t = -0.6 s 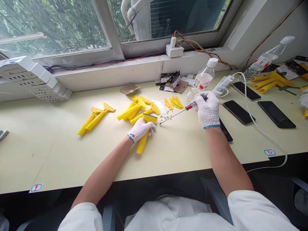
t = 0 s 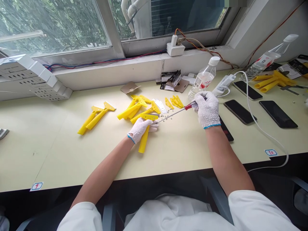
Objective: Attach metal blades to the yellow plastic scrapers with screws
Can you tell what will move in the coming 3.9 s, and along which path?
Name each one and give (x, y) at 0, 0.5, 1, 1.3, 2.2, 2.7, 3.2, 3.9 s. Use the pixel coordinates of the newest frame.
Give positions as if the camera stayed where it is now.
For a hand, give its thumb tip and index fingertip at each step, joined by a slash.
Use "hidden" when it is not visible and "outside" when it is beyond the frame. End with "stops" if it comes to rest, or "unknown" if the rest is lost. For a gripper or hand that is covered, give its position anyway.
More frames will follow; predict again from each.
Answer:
red-handled screwdriver: (188, 107) (187, 107) (186, 108) (187, 109) (188, 124) (188, 119) stops
thin metal blade: (154, 115) (157, 115) (157, 115) (157, 114) (158, 116) (159, 116) (161, 117) (162, 110)
right hand: (195, 96)/(197, 96) (195, 95)/(197, 96) (196, 99)/(201, 94) (195, 100)/(200, 94) (185, 111)/(186, 108) (166, 133)/(165, 135) (167, 118)/(168, 115) (167, 109)/(172, 112)

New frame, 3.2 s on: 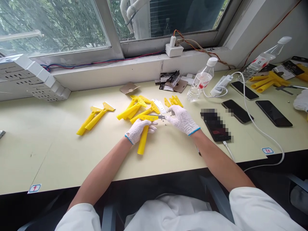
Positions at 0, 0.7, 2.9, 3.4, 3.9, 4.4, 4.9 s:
thin metal blade: (160, 117) (162, 110) hidden hidden hidden hidden hidden
yellow plastic clamp plate: (150, 118) (150, 118) (153, 120) (153, 120) (154, 122) (172, 101) (171, 102)
left hand: (152, 122)/(153, 121) (152, 122)/(154, 122) (156, 124)/(156, 128) (156, 124)/(156, 128) (157, 126)/(157, 130) stops
right hand: (166, 117)/(167, 115) (167, 109)/(171, 112) (162, 119)/(157, 116) (163, 119)/(157, 115) (160, 120)/(158, 121) (177, 106)/(174, 104) (163, 121)/(160, 120)

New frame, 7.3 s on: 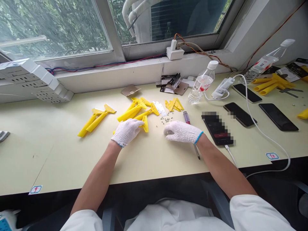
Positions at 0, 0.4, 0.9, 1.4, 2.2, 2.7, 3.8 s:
red-handled screwdriver: (188, 121) (188, 121) (188, 121) (188, 122) (194, 108) (190, 113) (172, 110)
yellow plastic scraper: (133, 127) (127, 124) stops
yellow plastic scraper: (100, 118) (100, 118) (99, 118) (97, 107) (150, 138) (148, 138) (149, 143)
left hand: (139, 128)/(144, 127) (134, 122)/(139, 121) (106, 118)/(102, 114) (105, 109)/(98, 100) (157, 133)/(156, 125) (155, 133)/(157, 126) (159, 138)/(159, 133)
right hand: (168, 136)/(167, 136) (163, 134)/(159, 128) (179, 114)/(180, 110) (182, 114)/(185, 115) (204, 100)/(206, 99) (199, 109)/(204, 104) (172, 90)/(180, 98)

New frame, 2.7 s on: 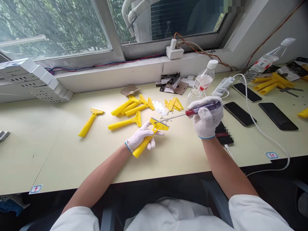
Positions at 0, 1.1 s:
red-handled screwdriver: (189, 112) (170, 109)
left hand: (155, 133)/(156, 126) (158, 138)/(159, 133)
right hand: (198, 109)/(203, 104) (172, 89)/(179, 98)

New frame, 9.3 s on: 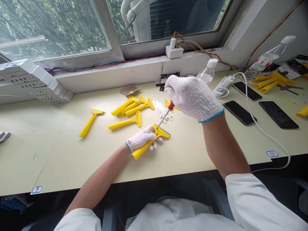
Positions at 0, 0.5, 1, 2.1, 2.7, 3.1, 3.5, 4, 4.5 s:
yellow plastic scraper: (148, 143) (148, 143) (149, 143) (148, 133) (142, 131) (144, 132) (148, 136) (149, 143) (149, 142)
left hand: (158, 138)/(160, 132) (158, 138)/(160, 132) (159, 138)/(160, 131) (154, 127)/(155, 117) (147, 124)/(146, 113) (150, 126)/(148, 118) (157, 131)/(153, 124) (160, 136)/(156, 128) (161, 137)/(157, 129)

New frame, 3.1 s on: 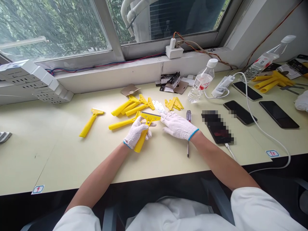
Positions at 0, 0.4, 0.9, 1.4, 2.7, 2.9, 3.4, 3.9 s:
red-handled screwdriver: (189, 120) (189, 120) (189, 120) (189, 120) (187, 125) (184, 118) (191, 106) (189, 107)
yellow plastic scraper: (143, 132) (148, 136) (149, 142) (149, 142) (144, 139) stops
left hand: (150, 126)/(148, 118) (157, 131)/(152, 124) (160, 136)/(155, 128) (160, 137)/(157, 129) (154, 128)/(151, 135) stops
right hand: (164, 127)/(160, 118) (161, 122)/(158, 122) (161, 124)/(158, 127) (162, 126)/(159, 129) (174, 110)/(176, 104) (177, 107)/(179, 111) (204, 93)/(204, 95) (202, 94)/(202, 96)

